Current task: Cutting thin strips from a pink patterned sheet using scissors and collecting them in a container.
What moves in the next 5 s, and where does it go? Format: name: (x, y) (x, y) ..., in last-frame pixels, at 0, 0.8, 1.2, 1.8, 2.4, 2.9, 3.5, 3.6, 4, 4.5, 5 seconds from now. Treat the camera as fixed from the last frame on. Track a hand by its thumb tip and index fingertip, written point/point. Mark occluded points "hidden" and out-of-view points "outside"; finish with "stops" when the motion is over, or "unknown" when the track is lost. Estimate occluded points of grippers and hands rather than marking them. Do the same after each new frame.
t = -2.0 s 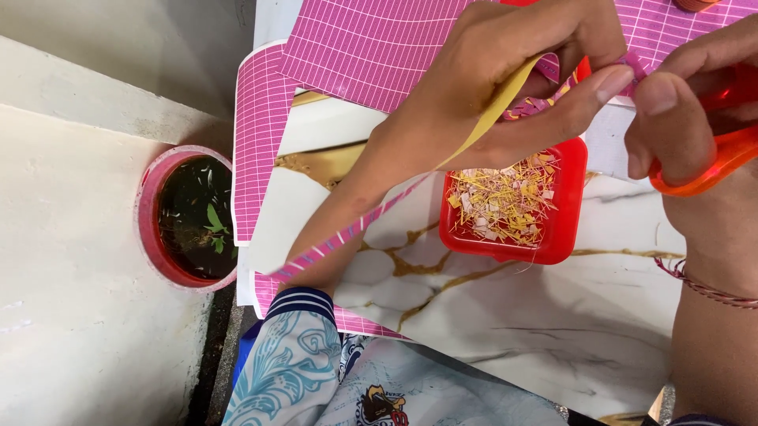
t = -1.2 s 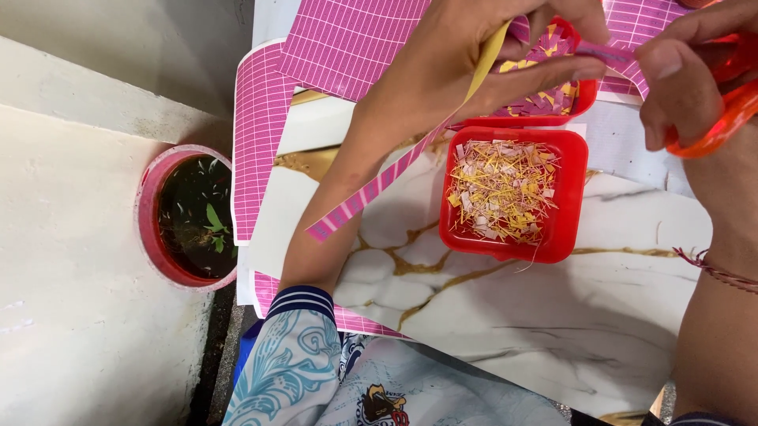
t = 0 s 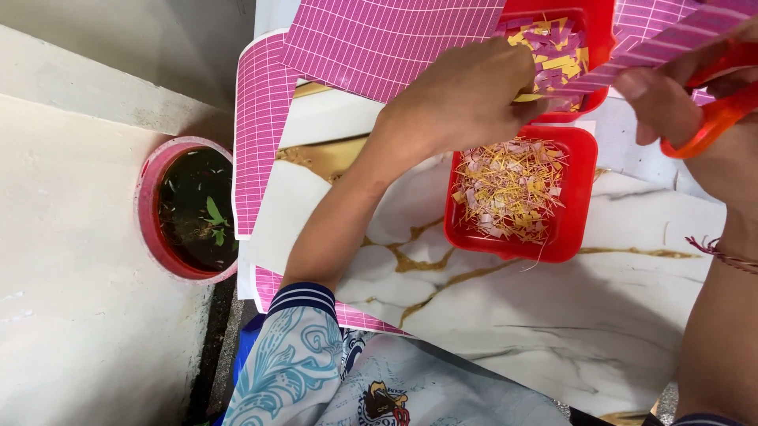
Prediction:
orange-handled scissors: (728, 101) (676, 94) (741, 156) (728, 109) (674, 103) (570, 150) (570, 150) (569, 150) (571, 154) (574, 151) (569, 158)
pink label strip with blue print: (634, 59) (563, 78) (683, 19) (536, 59) (476, 73) (463, 79) stops
right hand: (623, 88)/(682, 87) (574, 79)/(588, 152) (740, 42)/(709, 143) (655, 50)/(665, 78) (587, 98)/(565, 149) (484, 194)/(521, 166) (487, 197)/(518, 161) (488, 198)/(524, 169) (493, 208)/(522, 161) (488, 207)/(535, 174) (495, 215)/(560, 186)

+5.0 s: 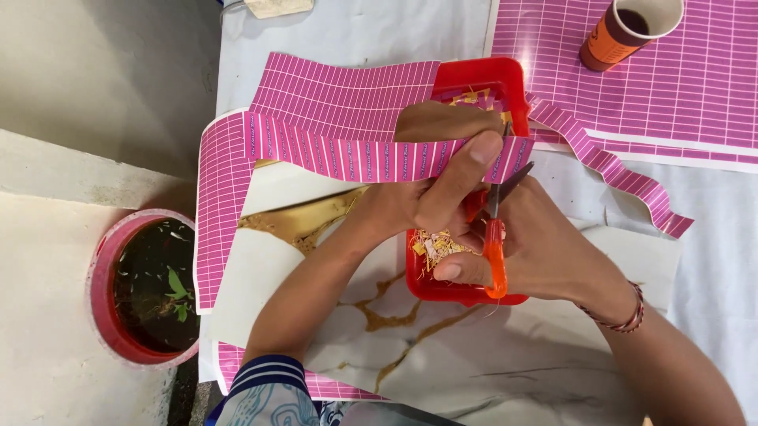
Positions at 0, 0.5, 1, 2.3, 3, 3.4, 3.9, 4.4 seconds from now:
orange-handled scissors: (493, 213) (497, 214) (490, 212) (490, 201) (496, 186) (490, 187) (494, 184) (492, 167)
pink label strip with blue print: (385, 161) (385, 164) (374, 164) (371, 159) (382, 151) (380, 152) (385, 149) (402, 124)
left hand: (497, 141)/(462, 173) (499, 139)/(467, 174) (496, 141)/(456, 174) (489, 132)/(464, 166) (480, 132)/(478, 147) (474, 135)/(480, 141) (477, 130)/(494, 130) (490, 134)/(507, 109)
right hand: (437, 269)/(493, 237) (439, 269)/(485, 242) (433, 263)/(484, 237) (440, 239)/(474, 241) (441, 225)/(461, 241) (441, 231)/(460, 236) (444, 220)/(466, 236) (453, 204)/(470, 231)

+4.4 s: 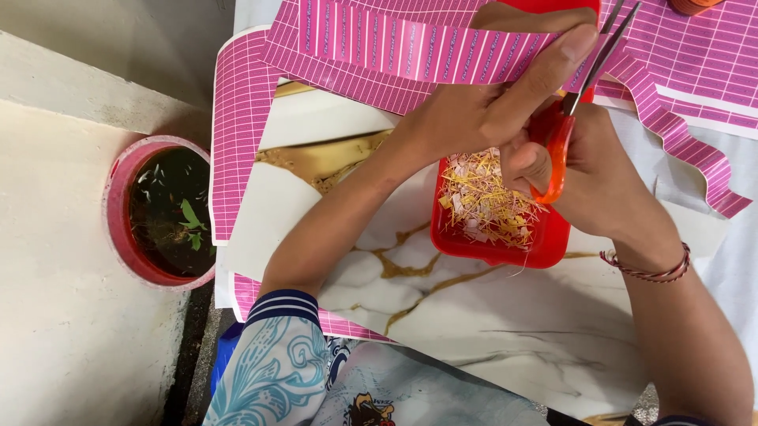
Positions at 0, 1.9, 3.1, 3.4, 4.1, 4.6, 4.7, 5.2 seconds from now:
orange-handled scissors: (568, 111) (562, 144) (562, 177) (558, 177) (558, 165) stops
pink label strip with blue print: (450, 54) (443, 76) (431, 112) (437, 109) (432, 104) (436, 102) stops
left hand: (552, 77)/(585, 43) (599, 52)/(545, 100) (615, 82)/(550, 133) (614, 87)/(559, 130) (581, 89)/(566, 105) (571, 86)/(574, 87) (570, 82)/(553, 101) (571, 86)/(576, 91)
right hand: (517, 152)/(520, 187) (526, 192)/(521, 178) (514, 239)/(498, 132) (493, 235)/(502, 166) (486, 232)/(497, 180) (495, 234)/(514, 190) (496, 233)/(516, 194) (500, 232)/(511, 185)

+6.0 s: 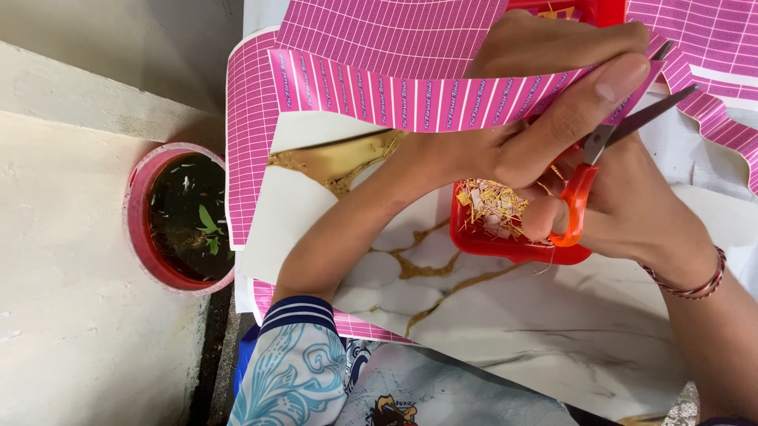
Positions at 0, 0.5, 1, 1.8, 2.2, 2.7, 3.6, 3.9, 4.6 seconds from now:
orange-handled scissors: (591, 156) (588, 152) (591, 148) (598, 151) (595, 149) (592, 149) (579, 182) (645, 159) outside
pink label strip with blue print: (462, 104) (450, 110) (454, 111) (459, 119) (455, 117) (457, 116) (453, 105) (458, 100) (488, 105)
left hand: (627, 84)/(605, 90) (618, 81)/(639, 66) (622, 81)/(647, 67) (628, 87)/(656, 81) (618, 88)/(651, 80) (629, 86)/(624, 87) (608, 71)/(629, 52) (611, 66)/(564, 77) (599, 96)/(614, 86)
right hand: (518, 215)/(524, 166) (526, 213)/(511, 147) (518, 184)/(520, 159) (516, 182)/(537, 159) (516, 175)/(552, 167) (521, 174)/(542, 180) (510, 248)/(536, 205) (536, 184)/(581, 136) (638, 103)/(662, 114)

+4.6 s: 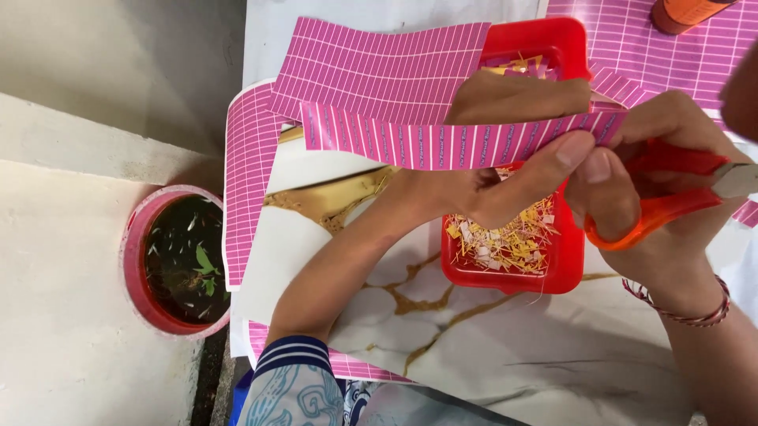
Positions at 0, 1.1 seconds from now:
orange-handled scissors: (711, 183) (569, 188)
pink label strip with blue print: (462, 146) (457, 131)
left hand: (560, 135)/(569, 127) (591, 114)/(534, 140)
right hand: (590, 142)/(612, 150) (502, 258)/(532, 210)

